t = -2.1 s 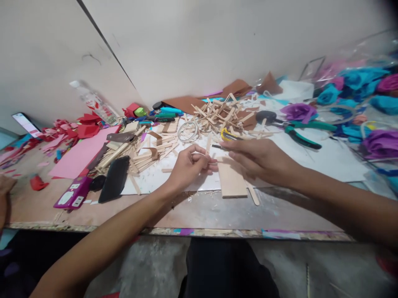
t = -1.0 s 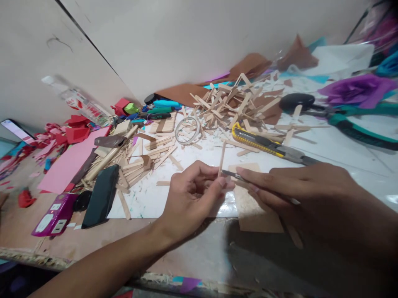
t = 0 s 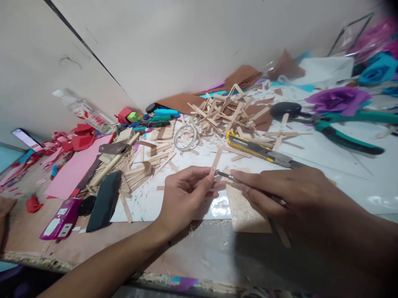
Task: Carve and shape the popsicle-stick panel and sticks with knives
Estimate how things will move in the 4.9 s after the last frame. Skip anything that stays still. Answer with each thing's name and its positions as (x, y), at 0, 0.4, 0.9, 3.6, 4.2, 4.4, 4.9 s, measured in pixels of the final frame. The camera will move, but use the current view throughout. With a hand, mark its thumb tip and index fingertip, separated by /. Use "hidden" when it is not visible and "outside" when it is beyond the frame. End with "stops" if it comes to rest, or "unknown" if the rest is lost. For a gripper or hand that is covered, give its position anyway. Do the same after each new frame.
wooden-handled carving knife: (250, 187) (251, 187) (250, 189) hidden (257, 186) (257, 185) (255, 181)
popsicle stick: (216, 161) (219, 161) (220, 164) (228, 172) (231, 171) stops
left hand: (219, 176)/(218, 173) (219, 178)/(218, 177) (221, 182)/(217, 183) (220, 182)/(222, 181) (220, 179)/(223, 177) (220, 179)/(222, 178) (219, 176)/(219, 173)
right hand: (247, 187)/(230, 178) (246, 189)/(230, 183) (247, 190)/(237, 199) unknown

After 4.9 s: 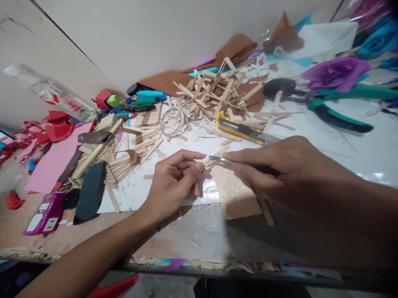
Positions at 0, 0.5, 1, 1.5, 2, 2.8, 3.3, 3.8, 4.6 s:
wooden-handled carving knife: (243, 166) (246, 161) (237, 167) (230, 172) (229, 173) (225, 171) (239, 166) (246, 179) (246, 180)
popsicle stick: (217, 155) (215, 160) (220, 176) (218, 178) (218, 179) (214, 179) (218, 172) (221, 173) (222, 174)
left hand: (206, 163)/(206, 159) (207, 164)/(206, 157) (216, 172)/(204, 147) (215, 173)/(204, 146) (215, 174)/(205, 145) (211, 177)/(209, 151) (211, 172)/(213, 172) (211, 176)/(216, 178) (212, 180)/(216, 182)
right hand: (234, 165)/(221, 164) (236, 161)/(223, 160) (228, 173)/(230, 181) (230, 177)/(229, 183) (223, 180)/(236, 189) (221, 182)/(223, 183) (239, 170)/(229, 160) (239, 187)/(234, 185) (243, 181)/(237, 186)

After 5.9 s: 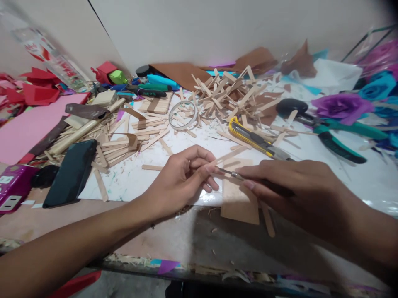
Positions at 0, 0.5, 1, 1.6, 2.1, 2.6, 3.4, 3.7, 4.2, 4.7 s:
wooden-handled carving knife: (255, 182) (256, 182) (256, 183) (254, 184) (259, 184) (250, 179) (263, 178) (264, 178) (265, 179) (259, 172)
popsicle stick: (229, 156) (228, 151) (227, 152) (228, 154) (228, 153) (228, 153) (238, 164) (239, 166) (238, 167) (234, 155)
left hand: (220, 166)/(218, 165) (221, 167)/(216, 170) (222, 168)/(218, 172) (224, 174)/(215, 181) (225, 177)/(215, 183) (225, 177)/(212, 183) (225, 179)/(216, 181) (224, 180)/(215, 181) (226, 175)/(218, 179) (216, 166)/(216, 164)
right hand: (248, 182)/(238, 180) (247, 183)/(234, 175) (250, 184)/(237, 180) (253, 189)/(249, 198) (251, 187)/(239, 188) (257, 188)/(248, 193) (258, 182)/(245, 174) (257, 183)/(245, 176) (255, 182)/(244, 177) (256, 176)/(245, 170)

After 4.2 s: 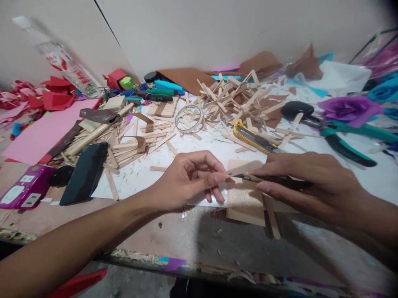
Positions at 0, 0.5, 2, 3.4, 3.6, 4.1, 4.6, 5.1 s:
wooden-handled carving knife: (271, 180) (265, 174) (257, 176) (259, 180) (258, 181) (258, 182) (259, 184) (259, 186)
popsicle stick: (244, 169) (240, 157) (238, 161) (230, 153) (230, 153) (230, 154) (231, 156) (231, 159)
left hand: (232, 176)/(224, 180) (223, 168)/(222, 166) (227, 171)/(227, 175) (227, 172)/(232, 168) (227, 172)/(232, 168) (227, 172)/(229, 171) (227, 175)/(228, 174) (224, 178)/(226, 176)
right hand: (260, 183)/(249, 179) (261, 177)/(251, 172) (256, 177)/(250, 177) (252, 181)/(248, 187) (251, 180)/(250, 187) (252, 181)/(250, 188) (254, 185)/(255, 194) (254, 185)/(256, 194)

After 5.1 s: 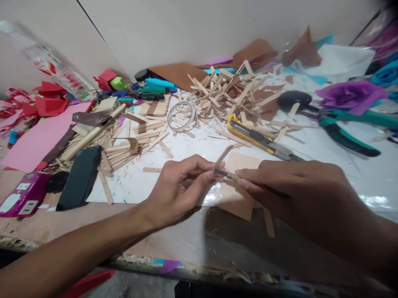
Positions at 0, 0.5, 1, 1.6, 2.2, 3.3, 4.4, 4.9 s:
wooden-handled carving knife: (252, 184) (253, 182) (282, 160) (371, 156) (240, 149) (249, 148) (272, 141) (237, 159)
popsicle stick: (222, 157) (223, 158) (239, 189) (238, 188) (237, 193) (240, 193) (239, 190) (238, 193)
left hand: (216, 178)/(219, 175) (216, 178)/(220, 175) (225, 188)/(223, 190) (217, 188)/(225, 192) (218, 192)/(221, 201) (216, 190)/(217, 202) (216, 195)/(225, 200) (218, 195)/(217, 204)
right hand: (246, 183)/(250, 193) (246, 183)/(247, 189) (270, 159)/(248, 160) (343, 105)/(274, 156) (242, 51)/(257, 148) (248, 94)/(270, 137) unknown

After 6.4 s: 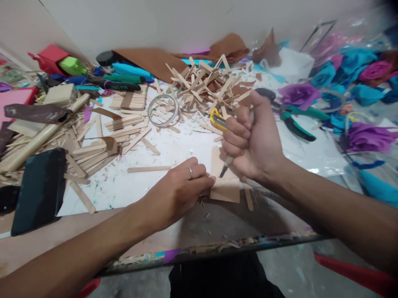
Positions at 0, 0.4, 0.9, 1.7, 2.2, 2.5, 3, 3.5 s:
wooden-handled carving knife: (238, 141) (239, 146) (234, 148) (266, 124) (229, 119) stops
popsicle stick: (227, 179) (227, 180) (226, 180) (230, 179) (209, 154) (207, 149) (191, 144) (195, 143)
popsicle stick: (249, 197) (249, 197) (249, 197) (249, 197) (249, 197) (250, 193) (252, 179) (223, 150)
left hand: (203, 183)/(208, 194) (212, 185)/(205, 195) (212, 191)/(208, 200) (210, 195)/(222, 191) (201, 167)/(208, 159) (206, 161)/(200, 162) (201, 159)/(191, 151) (206, 163)/(199, 152)
right hand: (255, 75)/(253, 128) (255, 70)/(246, 131) (244, 95)/(244, 131) (277, 53)/(263, 102) (239, 144)/(257, 151) (244, 186)/(250, 170) (268, 143)/(296, 141) (241, 143)/(258, 151)

